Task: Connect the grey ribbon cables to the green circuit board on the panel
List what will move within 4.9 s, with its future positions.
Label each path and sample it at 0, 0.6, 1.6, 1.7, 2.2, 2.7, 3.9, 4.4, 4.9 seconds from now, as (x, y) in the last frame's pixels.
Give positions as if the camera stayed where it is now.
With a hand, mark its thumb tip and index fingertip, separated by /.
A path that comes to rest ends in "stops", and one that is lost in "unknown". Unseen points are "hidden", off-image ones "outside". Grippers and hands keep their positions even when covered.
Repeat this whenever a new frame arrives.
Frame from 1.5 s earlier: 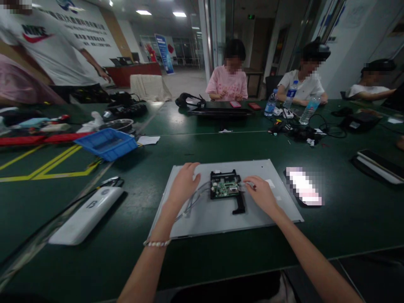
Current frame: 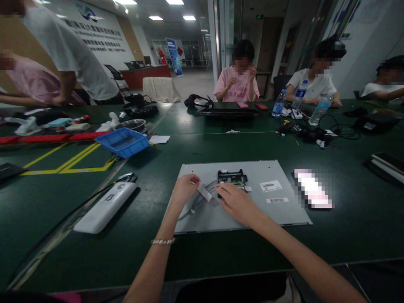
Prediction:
long white tape strip: (205, 193) (205, 192) (206, 194) (206, 194) (202, 188) (201, 184) (197, 183) stops
small white tape piece: (223, 171) (223, 171) (223, 171) (223, 171) (223, 171) (223, 171) (251, 170) stops
small translucent white tape piece: (248, 189) (248, 189) (248, 189) (248, 189) (247, 186) (258, 183) stops
left hand: (197, 184)/(200, 183) (202, 195)/(206, 192) (204, 196)/(206, 191) (206, 196)/(208, 191) (203, 198)/(210, 193) (205, 194)/(206, 192) (250, 171)/(247, 171) (221, 194)/(217, 167) (222, 182)/(217, 164)
right hand: (222, 200)/(213, 190) (209, 216)/(205, 205) (231, 201)/(224, 195) (249, 187)/(244, 183) (251, 190)/(247, 185) (261, 183)/(260, 175) (258, 183)/(257, 186) (254, 176)/(251, 174) (253, 173)/(251, 174)

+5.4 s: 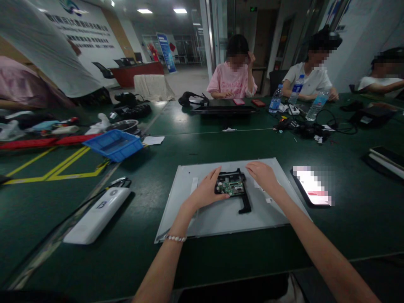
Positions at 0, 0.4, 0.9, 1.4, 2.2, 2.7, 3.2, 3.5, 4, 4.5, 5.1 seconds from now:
small white tape piece: (247, 167) (236, 169) (223, 170) stops
small translucent white tape piece: (257, 185) (257, 185) (257, 185) (257, 185) (257, 185) (255, 183) (250, 184) stops
left hand: (228, 196)/(222, 167) (229, 197)/(222, 167) (229, 197)/(222, 167) (229, 198)/(222, 168) (233, 199)/(229, 169) (243, 199)/(247, 186) (242, 197)/(246, 186) (242, 199)/(247, 187) (242, 198)/(247, 183) (242, 198)/(250, 190) (243, 196)/(248, 184)
right hand: (249, 169)/(246, 170) (230, 171)/(230, 174) (227, 174)/(226, 175) (227, 172)/(226, 174) (251, 175)/(247, 169) (259, 182)/(256, 182) (254, 183)/(249, 176) (251, 185)/(249, 181) (252, 184)/(251, 183) (249, 187)/(247, 186) (253, 188)/(248, 186)

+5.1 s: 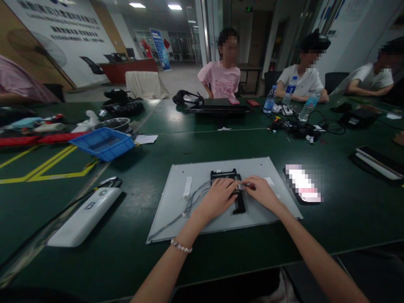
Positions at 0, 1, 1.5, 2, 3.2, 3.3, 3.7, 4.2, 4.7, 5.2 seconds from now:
long white tape strip: (187, 186) (188, 185) (191, 182) (197, 193) (198, 194) (198, 193) (198, 194) (194, 189) (188, 185) (188, 185)
small translucent white tape piece: (241, 185) (242, 185) (243, 188) (243, 188) (243, 188) (243, 188) (243, 188) (242, 186) (251, 184) (250, 184)
left hand: (236, 195)/(241, 184) (186, 183)/(191, 175) (182, 177)/(186, 176) (192, 187)/(196, 186) (198, 200)/(199, 189) (200, 200)/(199, 188) (199, 198)/(200, 193) (201, 205)/(206, 200) (190, 196)/(193, 197) (218, 176)/(219, 175)
right hand: (246, 188)/(241, 186) (245, 191)/(240, 185) (251, 182)/(245, 178) (218, 201)/(207, 190) (199, 240)/(198, 212) (199, 240)/(198, 213) (244, 188)/(238, 180) (245, 192)/(241, 185) (253, 185)/(252, 183) (254, 182)/(251, 181)

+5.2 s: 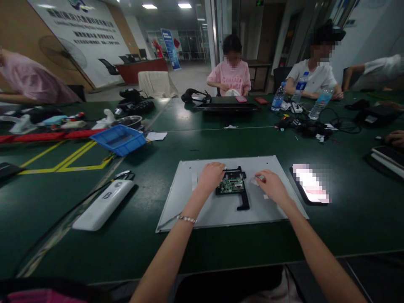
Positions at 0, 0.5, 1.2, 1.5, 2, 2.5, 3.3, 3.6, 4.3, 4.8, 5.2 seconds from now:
small white tape piece: (224, 168) (242, 164) (248, 167) (248, 167) (248, 168) (238, 168) (222, 168) stops
left hand: (223, 172)/(223, 171) (239, 165)/(240, 166) (226, 186)/(223, 160) (223, 194)/(222, 165) (222, 193)/(221, 164) (222, 194)/(221, 164) (223, 195)/(220, 164) (223, 195)/(220, 164) (227, 196)/(224, 163) (237, 194)/(241, 173) (235, 192)/(242, 175)
right hand: (258, 179)/(255, 178) (260, 178)/(256, 176) (255, 183)/(251, 176) (255, 182)/(252, 179) (250, 170)/(247, 169) (240, 165)/(237, 166) (226, 169)/(225, 172) (226, 169)/(225, 171) (255, 179)/(254, 174) (255, 181)/(252, 181) (251, 180)/(249, 178)

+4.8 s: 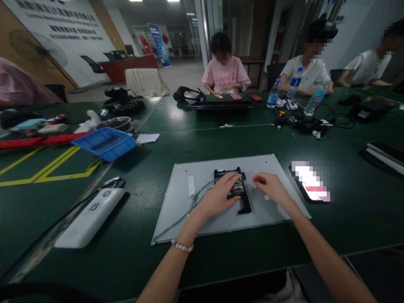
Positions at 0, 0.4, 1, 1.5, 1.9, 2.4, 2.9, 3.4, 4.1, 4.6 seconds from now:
long white tape strip: (191, 185) (191, 185) (191, 185) (191, 185) (191, 185) (191, 185) (191, 185) (192, 184) (196, 188) (201, 192)
small translucent white tape piece: (253, 183) (248, 183) (246, 185) (247, 186) (245, 186) (246, 185) (247, 184) (249, 185) (247, 187) (248, 189)
left hand: (238, 197)/(242, 176) (236, 196)/(242, 177) (242, 198)/(250, 184) (240, 197)/(249, 183) (240, 196)/(248, 189) (241, 195)/(247, 188) (241, 193)/(247, 180) (189, 183)/(193, 171) (191, 181)/(193, 181) (195, 184)/(196, 180)
right hand: (256, 182)/(253, 183) (252, 181)/(250, 180) (249, 185)/(247, 182) (250, 185)/(248, 183) (249, 187)/(246, 186) (250, 186)/(246, 184) (254, 184)/(250, 181) (256, 183)/(250, 181) (251, 183)/(244, 181) (210, 214)/(200, 200)

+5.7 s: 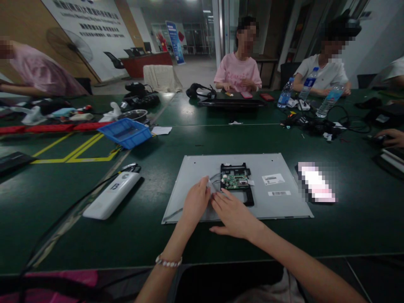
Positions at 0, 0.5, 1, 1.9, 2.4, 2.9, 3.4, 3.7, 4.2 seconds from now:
long white tape strip: (210, 187) (211, 189) (208, 185) (197, 177) (195, 175) (194, 179) stops
small white tape piece: (227, 164) (227, 164) (227, 164) (227, 164) (227, 164) (228, 163) (260, 161) (256, 162) (256, 162)
small translucent white tape piece: (251, 182) (251, 182) (252, 181) (254, 178) (261, 181) (260, 181) (260, 181) (259, 182) (261, 178)
left hand: (208, 189)/(210, 179) (206, 186)/(208, 177) (203, 184)/(204, 177) (196, 188)/(202, 186) (202, 184)/(203, 173) (226, 166)/(226, 168) (258, 163)/(257, 165) (247, 164)/(247, 159) (229, 190)/(226, 161)
right hand: (209, 231)/(211, 202) (212, 222)/(211, 204) (247, 190)/(241, 182) (259, 181)/(257, 180) (271, 185)/(262, 180) (266, 186)/(259, 181) (268, 184)/(260, 180) (262, 185)/(258, 177) (261, 178)/(259, 169)

